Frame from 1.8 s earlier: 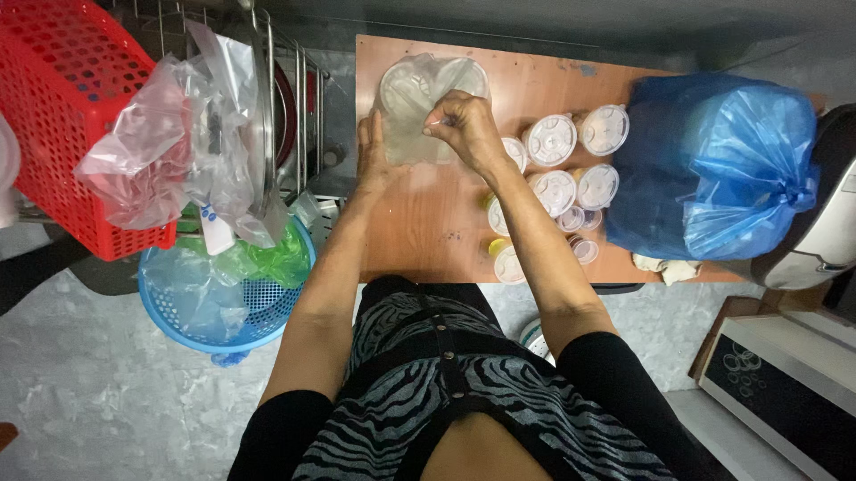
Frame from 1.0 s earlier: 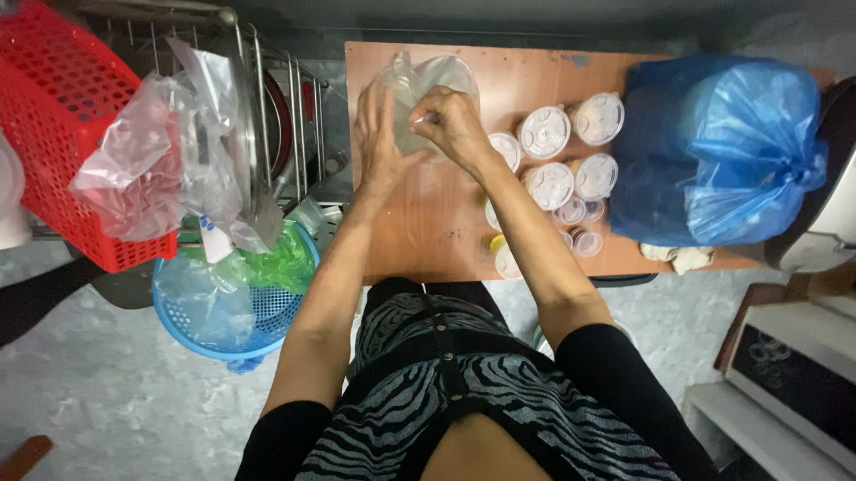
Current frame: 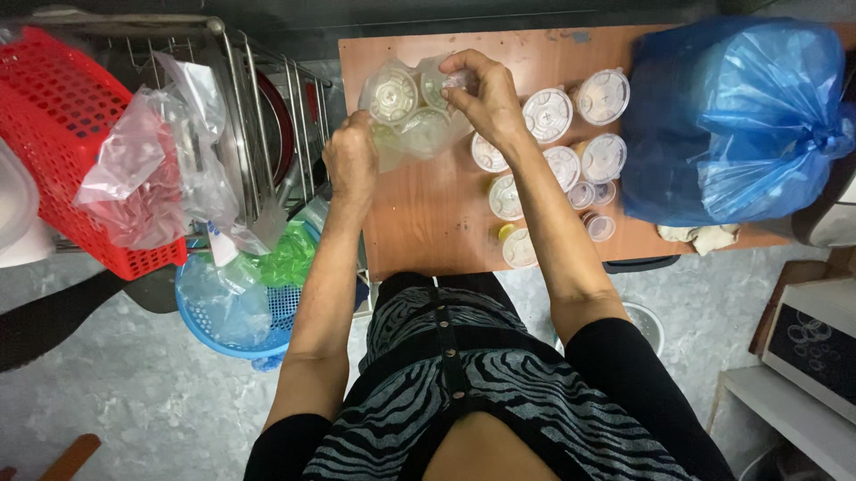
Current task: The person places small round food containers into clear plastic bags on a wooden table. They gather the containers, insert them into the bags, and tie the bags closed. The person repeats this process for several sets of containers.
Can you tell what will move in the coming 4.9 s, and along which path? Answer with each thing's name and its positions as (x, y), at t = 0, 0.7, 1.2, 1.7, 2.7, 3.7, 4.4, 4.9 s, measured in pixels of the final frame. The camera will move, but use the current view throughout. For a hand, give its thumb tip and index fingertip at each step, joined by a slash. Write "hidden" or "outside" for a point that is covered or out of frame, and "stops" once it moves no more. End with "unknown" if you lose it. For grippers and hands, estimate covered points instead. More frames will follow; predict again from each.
left hand: (362, 123)/(367, 119) (358, 119)/(362, 114) (359, 129)/(360, 97) (359, 127)/(360, 99) (362, 121)/(367, 93) (411, 117)/(412, 70) (417, 101)/(425, 99) (420, 102)/(424, 100)
right hand: (446, 92)/(446, 71) (458, 114)/(455, 62) (477, 72)/(474, 51) (475, 68)/(471, 46) (471, 75)/(467, 47) (447, 96)/(439, 59) (429, 143)/(419, 121) (442, 116)/(442, 109)

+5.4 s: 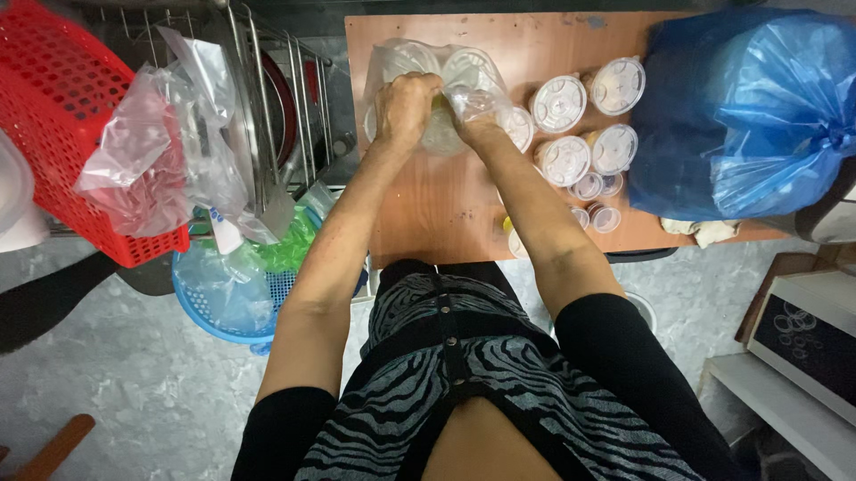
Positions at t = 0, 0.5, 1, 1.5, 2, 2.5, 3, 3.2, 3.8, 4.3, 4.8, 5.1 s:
clear plastic bag of round lidded containers: (435, 98) (435, 98) (430, 99) (430, 100) (429, 102) (425, 102) (426, 107) (428, 104) (429, 105) (430, 105) (443, 123) (442, 122)
left hand: (435, 88)/(438, 88) (432, 108)/(426, 66) (395, 150)/(404, 124) (418, 120)/(417, 112) (415, 125)/(418, 107) (383, 148)/(354, 121) (374, 145)/(362, 131) (379, 146)/(365, 134) (377, 148)/(368, 130) (372, 149)/(368, 122) (399, 143)/(396, 128) (411, 135)/(385, 116)
right hand: (451, 104)/(448, 97) (438, 96)/(435, 87) (457, 117)/(465, 103) (456, 127)/(465, 113) (455, 124)/(463, 110) (454, 130)/(462, 116) (450, 145)/(457, 132) (447, 148)/(454, 136) (447, 146)/(452, 135) (456, 144)/(464, 125) (505, 114)/(516, 99) (479, 123)/(493, 109)

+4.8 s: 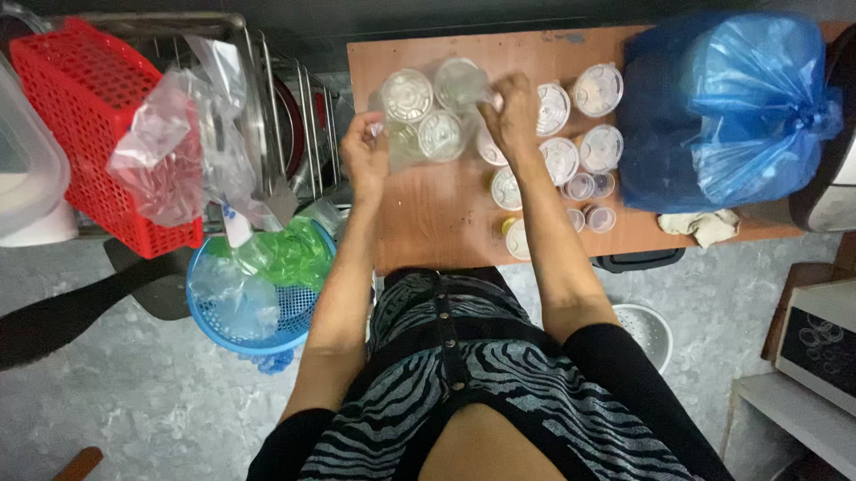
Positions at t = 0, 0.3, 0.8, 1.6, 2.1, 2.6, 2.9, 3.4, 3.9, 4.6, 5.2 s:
left hand: (386, 134)/(382, 119) (397, 128)/(372, 112) (407, 114)/(422, 85) (416, 138)/(409, 119) (410, 125)/(407, 103) (417, 131)/(414, 125) (402, 143)/(400, 136) (395, 157)/(392, 154) (430, 99)/(427, 95) (420, 129)/(419, 129) (421, 120)/(425, 124)
right hand: (482, 103)/(491, 87) (461, 116)/(472, 102) (430, 140)/(425, 130) (410, 93)/(415, 85) (424, 129)/(424, 131) (436, 106)/(431, 101) (450, 100)/(450, 96) (457, 97)/(456, 92) (433, 107)/(431, 97) (461, 88)/(456, 86) (459, 94)/(461, 90)

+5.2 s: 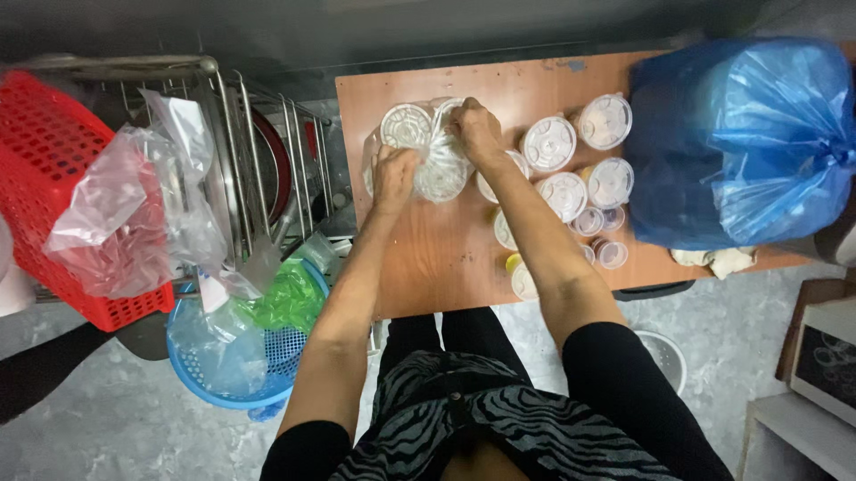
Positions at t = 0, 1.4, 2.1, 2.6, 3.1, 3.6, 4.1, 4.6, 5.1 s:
left hand: (416, 157)/(420, 161) (417, 147)/(419, 155) (425, 165)/(420, 153) (420, 160)/(419, 155) (424, 164)/(418, 159) (421, 161)/(417, 159) (417, 165)/(413, 162) (420, 162)/(416, 163) (423, 135)/(412, 141)
right hand: (454, 129)/(455, 124) (429, 151)/(428, 145) (427, 138)/(431, 133) (425, 155)/(426, 146) (430, 152)/(428, 151) (426, 150)/(430, 152) (435, 138)/(425, 136) (435, 151)/(439, 138) (421, 162)/(428, 159)

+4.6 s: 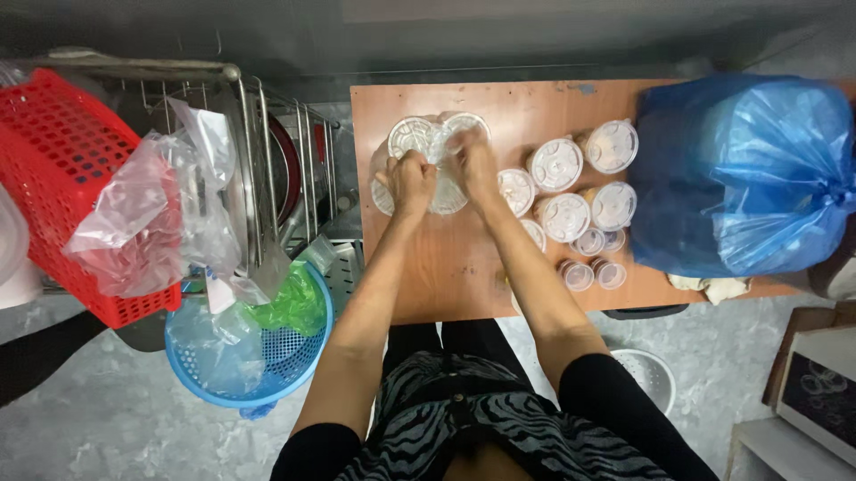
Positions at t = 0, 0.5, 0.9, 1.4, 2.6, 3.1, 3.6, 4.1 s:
clear plastic bag of round lidded containers: (431, 163) (430, 159) (432, 162) (428, 176) (431, 187) stops
empty clear plastic bag: (151, 214) (151, 214) (151, 214) (151, 214) (408, 368) (380, 348) (387, 326) (405, 333)
left hand: (429, 166)/(425, 166) (433, 140)/(422, 145) (438, 136)/(430, 142) (431, 142)/(419, 132) (366, 365)/(376, 374) (293, 328)/(306, 338) (311, 309)/(309, 309) (392, 339)/(389, 339)
right hand: (445, 156)/(449, 143) (430, 166)/(437, 163) (429, 167)/(439, 161) (443, 171)/(443, 168) (437, 334)/(433, 289) (443, 327)/(443, 319) (443, 312)/(436, 310) (399, 340)/(397, 341)

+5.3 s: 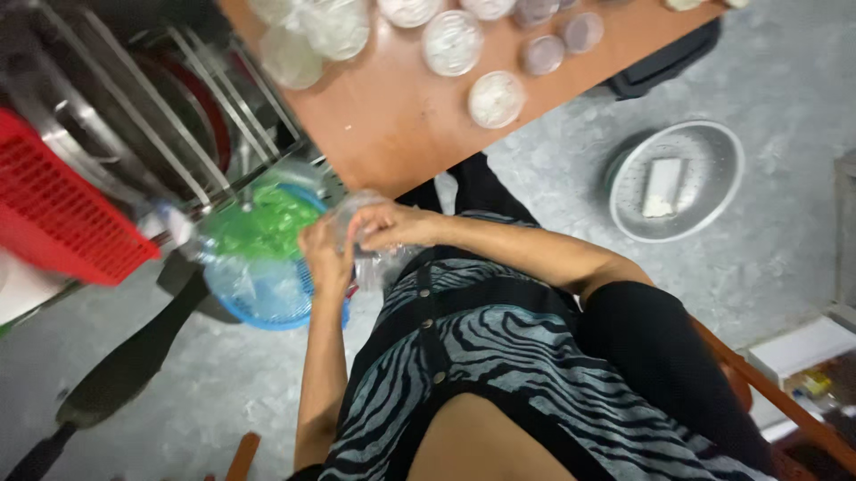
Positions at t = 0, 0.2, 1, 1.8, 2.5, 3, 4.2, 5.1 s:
empty clear plastic bag: (369, 240) (373, 237) (377, 328) (373, 312) (357, 293) (371, 185) (347, 128) (357, 173)
cream wiping cloth: (695, 4) (695, 4) outside (407, 80) (335, 83) (381, 39) outside outside
left hand: (351, 236)/(336, 222) (334, 253)/(332, 240) (395, 345)/(390, 332) (375, 344)/(368, 334) (340, 323)/(331, 310) (332, 212)/(308, 180) (325, 206)/(328, 187) (298, 217)/(282, 168)
right hand: (367, 249)/(355, 239) (443, 206)/(430, 198) outside (406, 145)/(401, 104) (370, 121)/(348, 94) (395, 87)/(386, 56) (381, 73)/(355, 56) (410, 155)/(398, 147)

